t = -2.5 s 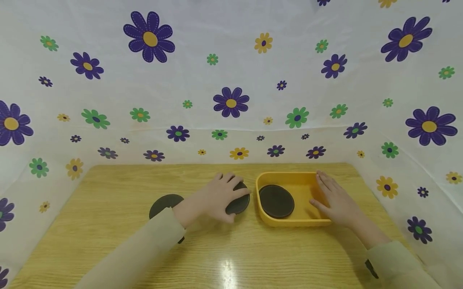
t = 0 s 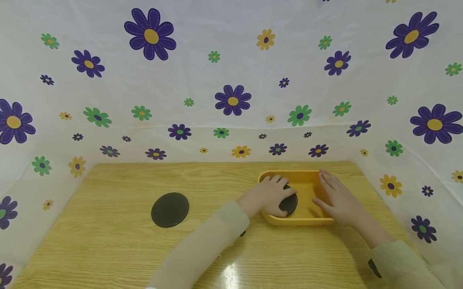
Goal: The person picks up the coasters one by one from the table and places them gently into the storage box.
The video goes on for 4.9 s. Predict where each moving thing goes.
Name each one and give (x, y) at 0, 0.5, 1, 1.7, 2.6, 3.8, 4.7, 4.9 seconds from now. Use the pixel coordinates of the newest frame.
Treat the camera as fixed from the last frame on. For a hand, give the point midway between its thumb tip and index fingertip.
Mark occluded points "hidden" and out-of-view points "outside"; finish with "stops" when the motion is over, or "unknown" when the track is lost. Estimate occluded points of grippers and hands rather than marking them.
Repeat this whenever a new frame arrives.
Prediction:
left hand: (292, 201) (291, 196) (286, 195) (263, 203) (233, 214) (197, 213) (188, 210) (187, 209)

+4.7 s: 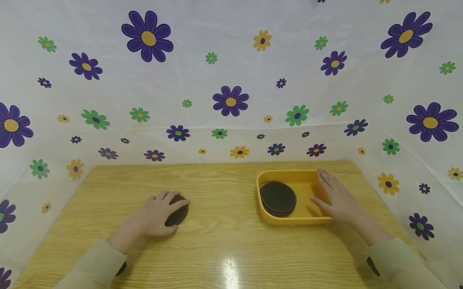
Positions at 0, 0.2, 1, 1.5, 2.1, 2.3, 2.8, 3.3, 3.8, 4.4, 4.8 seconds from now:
round black coaster: (170, 210) (170, 210) (181, 206) (195, 198) (220, 191) (230, 188) (252, 183) (273, 186) (283, 191) (280, 197) (279, 199)
left hand: (187, 211) (186, 210) (196, 205) (209, 198) (233, 192) (242, 190) (263, 187) (282, 190) (292, 194) (290, 199) (288, 199)

